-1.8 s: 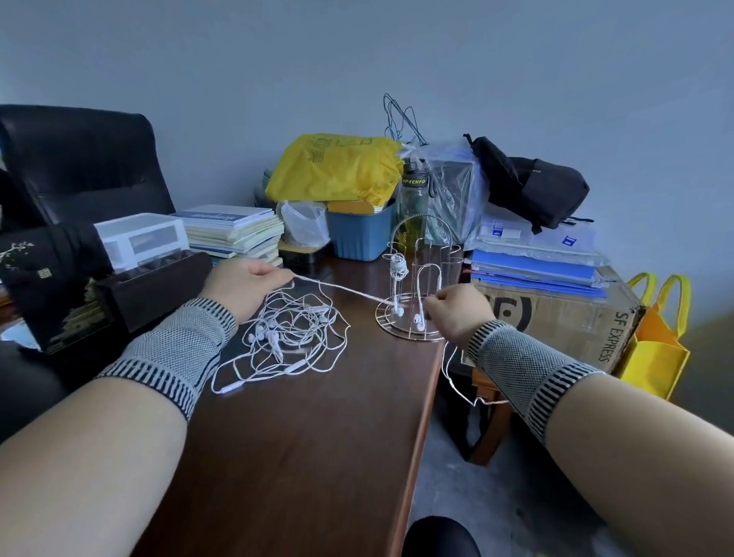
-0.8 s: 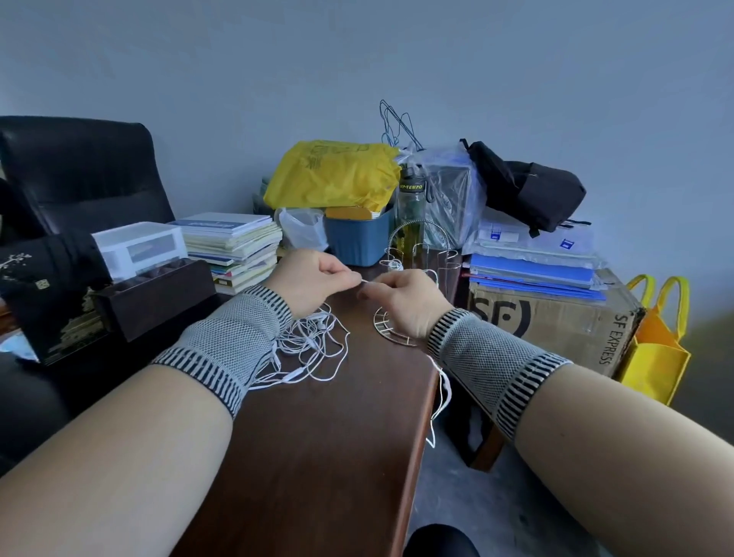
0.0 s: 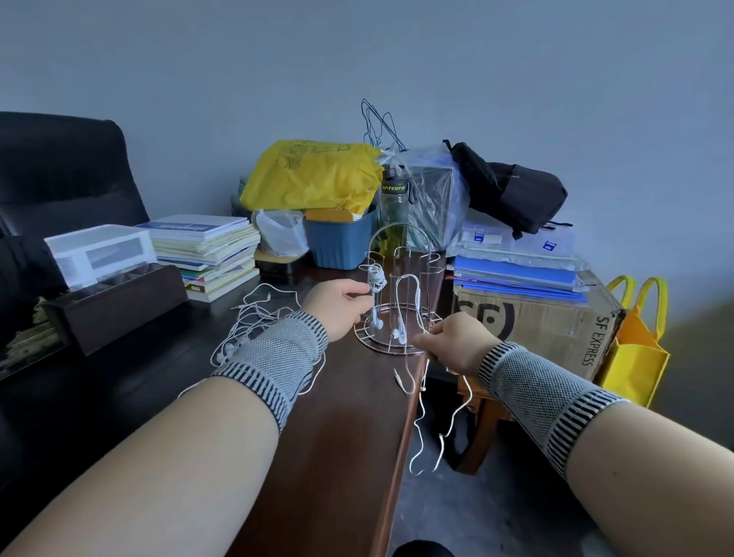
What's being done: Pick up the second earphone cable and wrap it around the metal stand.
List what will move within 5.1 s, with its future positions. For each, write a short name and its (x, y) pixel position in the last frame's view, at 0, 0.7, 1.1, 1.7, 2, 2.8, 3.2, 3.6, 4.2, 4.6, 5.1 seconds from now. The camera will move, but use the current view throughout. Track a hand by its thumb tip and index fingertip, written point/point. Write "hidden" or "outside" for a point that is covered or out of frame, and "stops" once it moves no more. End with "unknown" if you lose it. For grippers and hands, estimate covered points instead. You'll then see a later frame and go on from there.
white earphone cable: (419, 327) (411, 300) (412, 305) (408, 323) (410, 305) (406, 306) (413, 294) (404, 297) (399, 292) (407, 292) (422, 303)
left hand: (371, 296)/(372, 286) (408, 286)/(406, 285) (401, 288)/(409, 293) (413, 299)/(404, 312) (414, 298)/(397, 306) (411, 270)/(398, 285) (401, 261)/(386, 267) (392, 265)/(383, 268) (396, 270)/(397, 278) (399, 290)/(403, 275) (415, 301)/(417, 312)
right hand: (411, 335)/(432, 358) (408, 309)/(417, 304) (415, 318)/(407, 326) (395, 338)/(394, 350) (399, 343)/(395, 353) (409, 310)/(407, 330) (416, 300)/(415, 316) (417, 301)/(412, 299) (401, 300)/(387, 295) (411, 297)/(406, 306) (427, 307)/(422, 321)

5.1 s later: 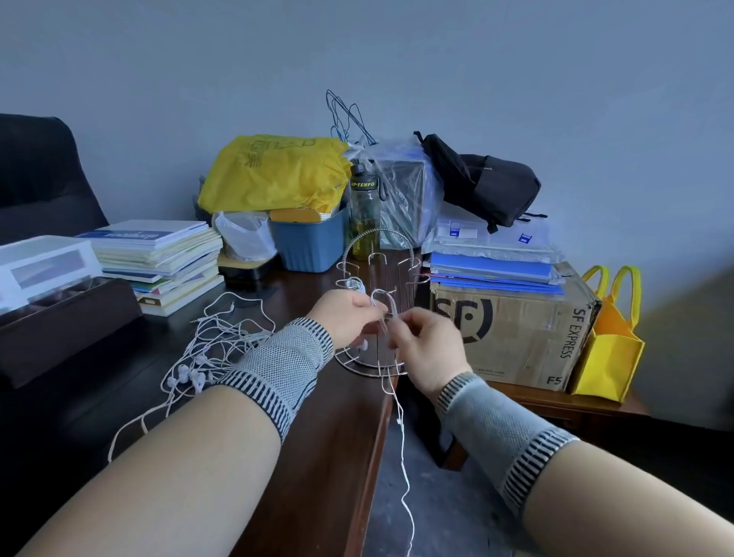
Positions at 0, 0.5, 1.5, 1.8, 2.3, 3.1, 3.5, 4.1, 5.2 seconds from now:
left hand: (381, 310)/(383, 322) (394, 325)/(401, 327) (379, 325)/(376, 355) (374, 311)/(385, 326) (379, 310)/(383, 306) (371, 301)/(368, 290) (387, 302)/(385, 291) (371, 310)/(380, 322) (360, 319)/(365, 309)
right hand: (392, 317)/(388, 332) (389, 329)/(399, 321) (395, 326)/(388, 331) (414, 326)/(407, 330) (410, 314)/(407, 327) (417, 315)/(416, 337) (415, 327)/(417, 346) (402, 322)/(402, 337) (380, 323)/(375, 331)

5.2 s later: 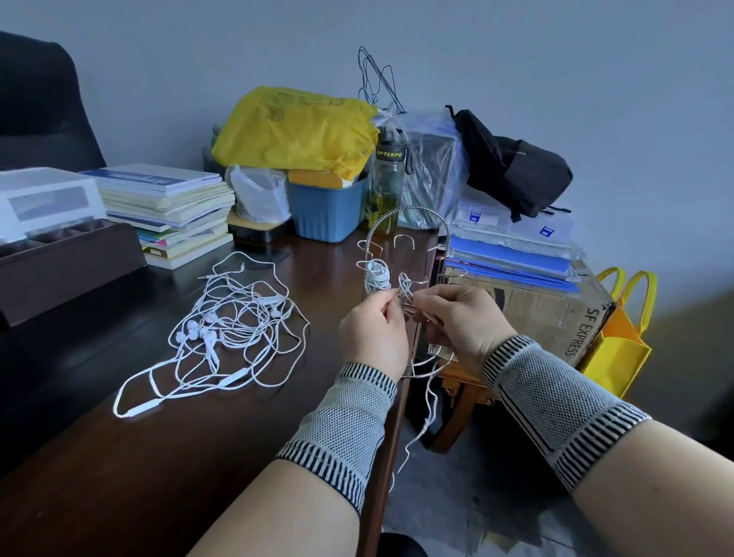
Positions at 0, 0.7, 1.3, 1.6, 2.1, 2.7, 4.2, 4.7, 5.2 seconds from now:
white earphone cable: (407, 294) (407, 291) (414, 286) (420, 286) (414, 286) (416, 286) (413, 282) (413, 288) (415, 292)
left hand: (390, 292)/(394, 282) (405, 283)/(402, 285) (401, 285)/(393, 274) (413, 290)/(409, 279) (404, 290)/(405, 284) (405, 292)/(406, 289) unknown
right hand: (412, 299)/(407, 306) (404, 301)/(409, 316) (421, 288)/(424, 287) (422, 282)/(424, 286) (417, 285)/(421, 291) (451, 257)/(484, 278) (403, 323)/(398, 309) (421, 304)/(406, 296) (428, 315)/(410, 304)

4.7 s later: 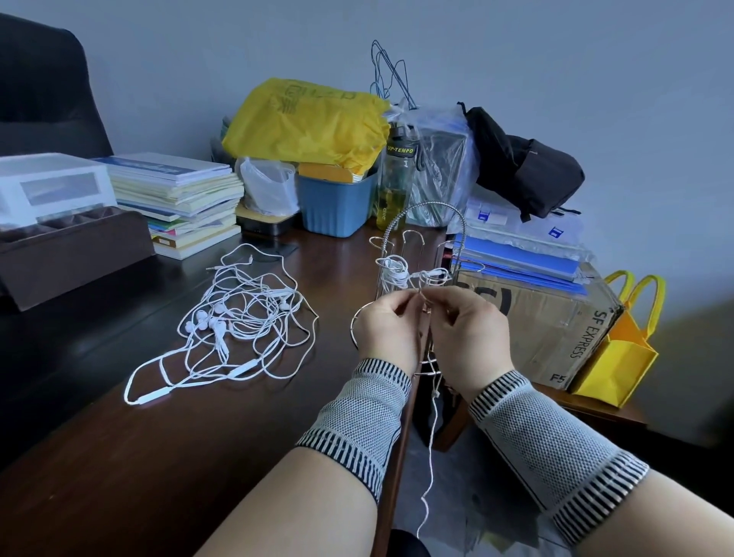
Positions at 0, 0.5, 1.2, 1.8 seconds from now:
left hand: (417, 295)/(424, 294) (410, 295)/(416, 289) (423, 294)/(415, 276) (421, 296)/(420, 281)
right hand: (435, 300)/(419, 292) (440, 312)/(423, 300) (439, 326)/(435, 320) (436, 326)/(432, 313)

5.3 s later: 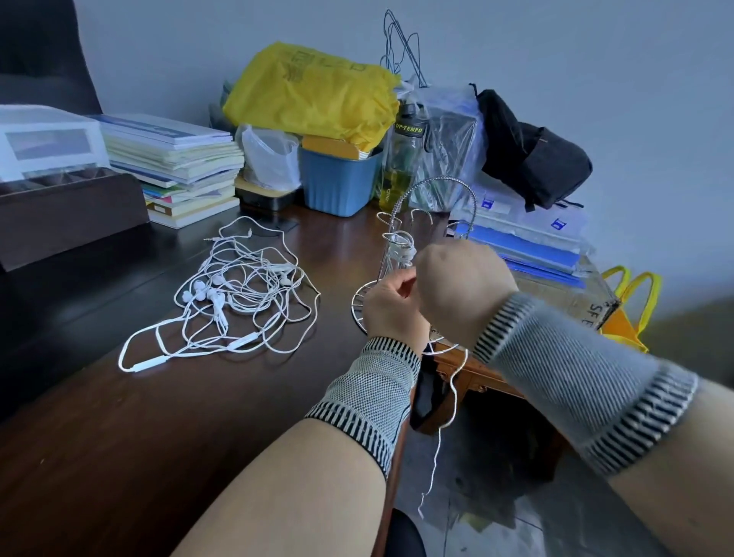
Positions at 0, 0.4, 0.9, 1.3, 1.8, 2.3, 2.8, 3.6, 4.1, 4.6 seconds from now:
white earphone cable: (454, 368) (436, 270) (443, 276) (441, 271) (432, 269) (437, 271) (453, 342) (432, 267) stops
left hand: (418, 286)/(422, 293) (424, 279)/(422, 268) (422, 278)/(426, 265) (440, 277)/(426, 269) (430, 276)/(423, 273) (429, 275)/(427, 273) (420, 278)/(419, 274) (429, 273)/(423, 272) (433, 268)/(423, 270) (430, 270)/(423, 277)
right hand: (419, 268)/(420, 278) (435, 278)/(437, 293) (450, 288)/(458, 305) (459, 283)/(477, 311) (487, 262)/(499, 280) (423, 238)/(436, 232) (424, 250)/(428, 259) (470, 286)/(464, 291) (470, 302)/(488, 325) (463, 233)/(471, 252)

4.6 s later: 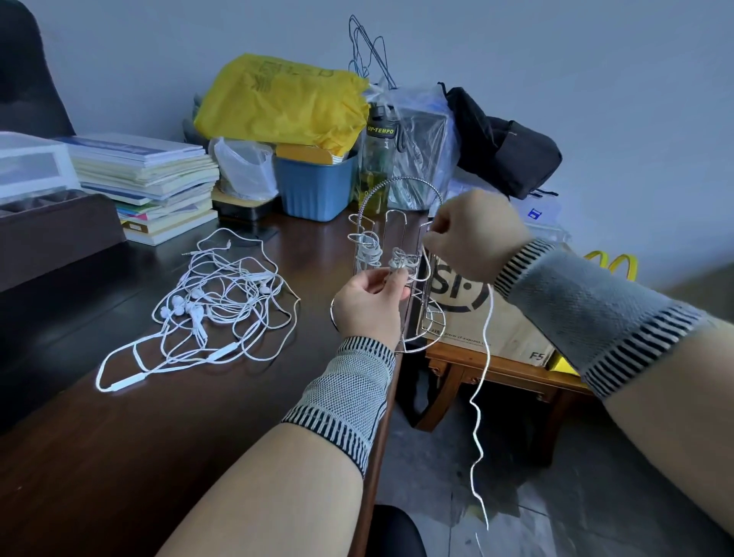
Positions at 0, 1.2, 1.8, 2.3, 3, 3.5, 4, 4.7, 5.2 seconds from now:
white earphone cable: (406, 264) (397, 268) (385, 286) (396, 281) (392, 278) (391, 281) (392, 276) (397, 277) (379, 277)
left hand: (402, 267)/(396, 274) (387, 269)/(387, 268) (344, 294)/(353, 305) (407, 288)/(412, 306) (369, 235)/(350, 259) (370, 283)/(353, 301) (396, 323)/(392, 331) (383, 280)/(386, 303) (355, 242)/(357, 288)
right hand: (430, 229)/(438, 247) (451, 289)/(427, 292) (415, 281)/(414, 299) (412, 278)/(422, 299) (407, 265)/(415, 282) (402, 269)/(409, 280) (402, 301)/(401, 286) (400, 276)/(402, 287) (395, 253)/(393, 276)

